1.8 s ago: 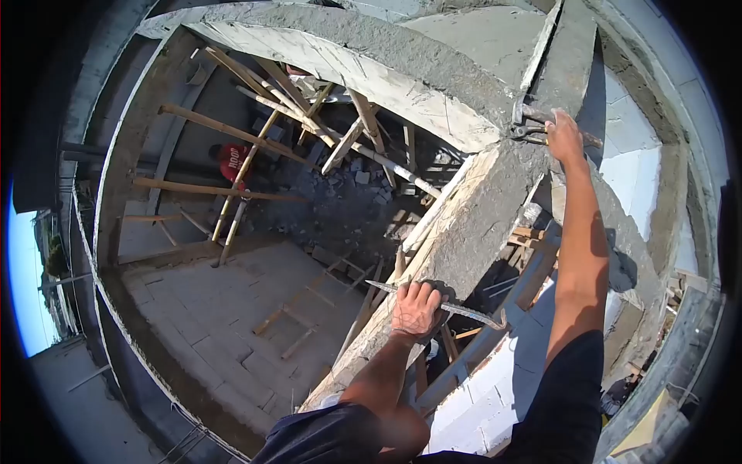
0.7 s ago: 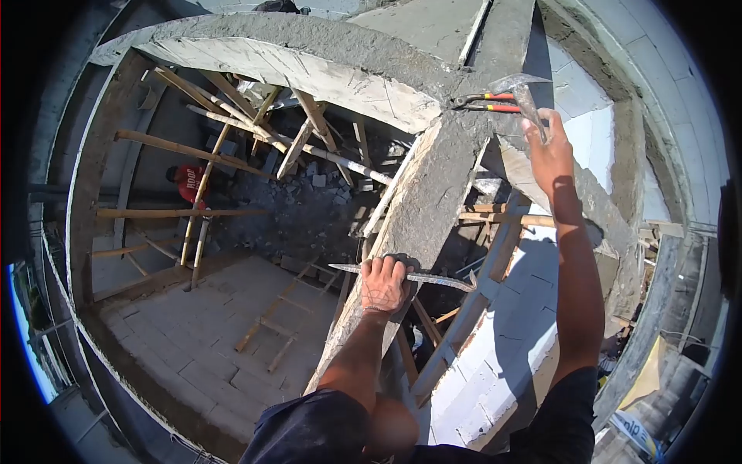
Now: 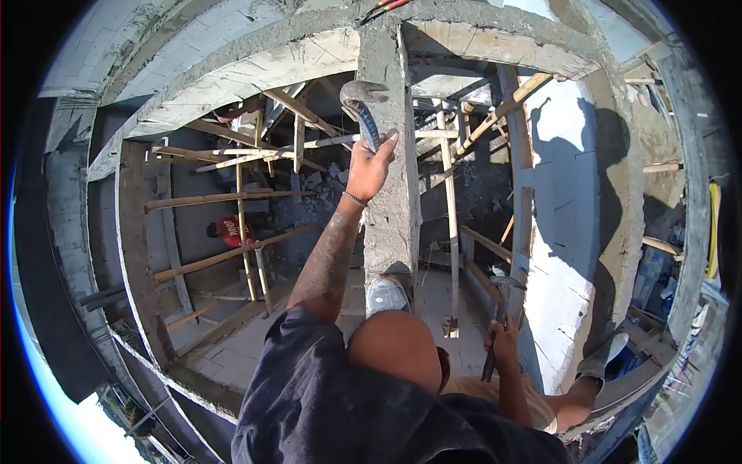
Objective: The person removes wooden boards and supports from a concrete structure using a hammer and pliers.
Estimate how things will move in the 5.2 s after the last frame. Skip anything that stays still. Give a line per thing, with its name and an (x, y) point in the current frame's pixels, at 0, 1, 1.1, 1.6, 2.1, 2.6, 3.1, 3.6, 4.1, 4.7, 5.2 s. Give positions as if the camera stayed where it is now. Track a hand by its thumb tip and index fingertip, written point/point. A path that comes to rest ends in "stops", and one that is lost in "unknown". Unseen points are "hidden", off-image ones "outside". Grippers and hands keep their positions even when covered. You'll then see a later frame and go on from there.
claw hammer: (500, 319) (491, 298) (492, 295) (504, 147) (430, 187) (437, 151) (513, 173) (493, 171) (521, 189) (482, 162) (508, 134)
hooked steel crowbar: (369, 128) (371, 175) (373, 173) (402, 182) (396, 188) (390, 189) (452, 189) (402, 185) (395, 182) (388, 182) (403, 179)
left hand: (391, 136)/(389, 154) (399, 176)/(394, 191) (400, 177)/(396, 192) (417, 186)/(416, 189) (414, 188)/(415, 187) (408, 191)/(409, 189) (448, 196)/(443, 193) (421, 186)/(410, 195) (417, 173)/(408, 187) (408, 173)/(401, 188) (419, 176)/(422, 174)
right hand: (493, 323)/(494, 318) (485, 311)/(485, 307) (485, 307)/(485, 302) (495, 219)/(513, 161) (462, 226)/(466, 185) (458, 224)/(466, 171) (513, 215)/(516, 205) (512, 221)/(511, 194) (527, 244)/(521, 220) (503, 231)/(513, 185) (521, 220)/(530, 167)

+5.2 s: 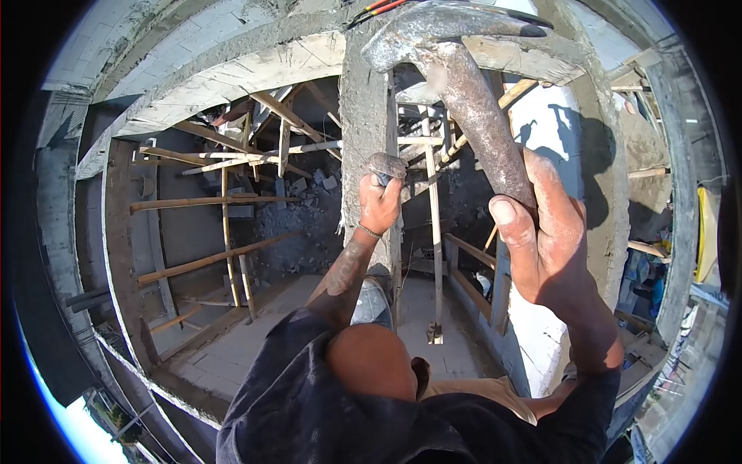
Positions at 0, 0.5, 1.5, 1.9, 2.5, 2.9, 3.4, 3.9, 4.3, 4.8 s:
claw hammer: (481, 122) (411, 184) (406, 185) (494, 213) (425, 232) (445, 239) (448, 232) (448, 226) (425, 48) (358, 13)
hooked steel crowbar: (383, 179) (372, 186) (353, 189) (408, 179) (415, 160) (322, 133) (346, 207) (334, 152) (350, 144) (346, 142)
long wooden formwork board: (394, 137) (394, 137) (394, 137) (400, 129) (401, 126) (414, 154) (410, 155) (408, 131) stops
left hand: (398, 175)/(401, 174) (395, 188)/(399, 183) (373, 179)/(373, 187) (419, 181)/(419, 178) (423, 157)/(425, 161) (342, 131)/(339, 156) (366, 210)/(343, 219) (359, 131)/(351, 131) (370, 133)/(365, 129) (372, 121)/(366, 127)
right hand: (496, 208)/(505, 155) (454, 231)/(454, 195) (434, 222)/(441, 195) (477, 246)/(485, 247) (404, 253)/(422, 247) (430, 253)/(439, 243) (427, 248)/(441, 240) (437, 240)/(448, 248) (437, 65)/(446, 58) (371, 15)/(371, 7)

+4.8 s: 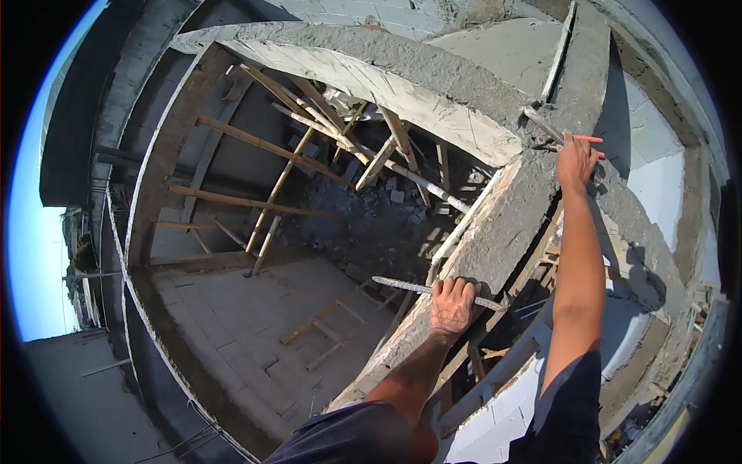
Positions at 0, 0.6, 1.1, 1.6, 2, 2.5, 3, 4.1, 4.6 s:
claw hammer: (554, 133) (565, 170) stops
hooked steel crowbar: (441, 291) (445, 292) (464, 442) (378, 433) (400, 421) (421, 420) (392, 415) (418, 409) (397, 401)
long wooden formwork board: (518, 284) (518, 284) (475, 314) (468, 314) (471, 306) (471, 327) (467, 315) (472, 325) (470, 308)
left hand: (479, 290)/(469, 293) (479, 312)/(476, 308) (418, 410)/(417, 390) (437, 395)/(423, 393) (436, 392)/(422, 385) (435, 358)/(417, 312) (433, 356)/(419, 315) stops
right hand: (564, 147)/(569, 135) (484, 333)/(487, 323) outside (368, 451)/(360, 454) (397, 419)/(392, 423) (428, 426)/(427, 426) (394, 413)/(391, 416) (422, 415)/(419, 422) (397, 398)/(396, 399)

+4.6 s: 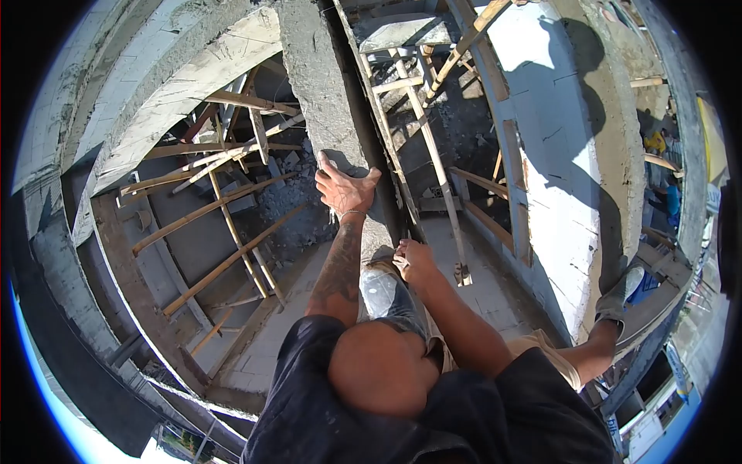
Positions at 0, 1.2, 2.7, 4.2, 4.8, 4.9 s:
hooked steel crowbar: (405, 244) (427, 224) (431, 227) (468, 218) (461, 254) (467, 246)
long wooden formwork board: (378, 122) (391, 114) (406, 120) (411, 125) (376, 103) (376, 103)
right hand: (402, 242)/(401, 243) (435, 235)/(439, 240) (444, 249)/(454, 246) (484, 232)/(490, 232) (460, 270)/(467, 278) (468, 264)/(472, 273)

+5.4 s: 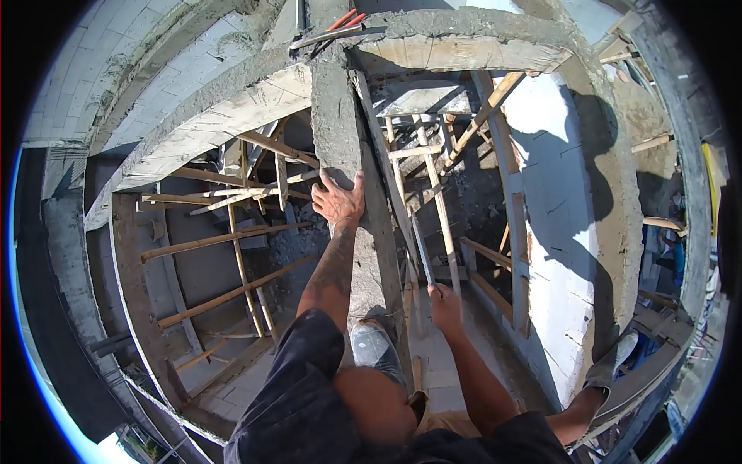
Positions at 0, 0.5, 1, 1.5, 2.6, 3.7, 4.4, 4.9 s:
hooked steel crowbar: (423, 255) (388, 152) (393, 149) (379, 147) (375, 150) (412, 101) (380, 95) (390, 106)
long wooden formwork board: (385, 168) (386, 145) (393, 143) (375, 138) (371, 136) (420, 100) (391, 127) (406, 137)
right hand: (432, 288)/(434, 294) (392, 167)/(393, 174) (402, 157)/(412, 166) (382, 159)/(385, 167) (378, 167)/(376, 173) (425, 106)/(436, 105) (378, 104)/(394, 112) (391, 117)/(402, 115)

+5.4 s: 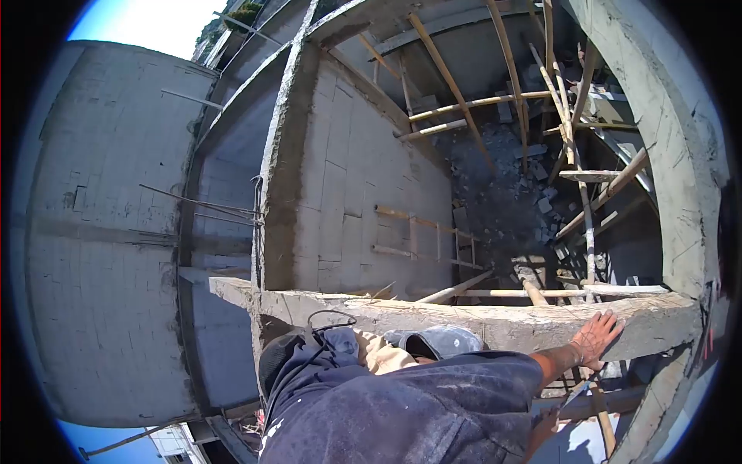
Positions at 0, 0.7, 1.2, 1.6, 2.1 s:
hooked steel crowbar: (574, 394) (501, 405) (455, 405) (444, 448) (441, 435)
right hand: (602, 367)/(619, 316) (522, 429)/(524, 416) (415, 403)/(408, 400) (409, 437)/(405, 431) (406, 427)/(410, 422)

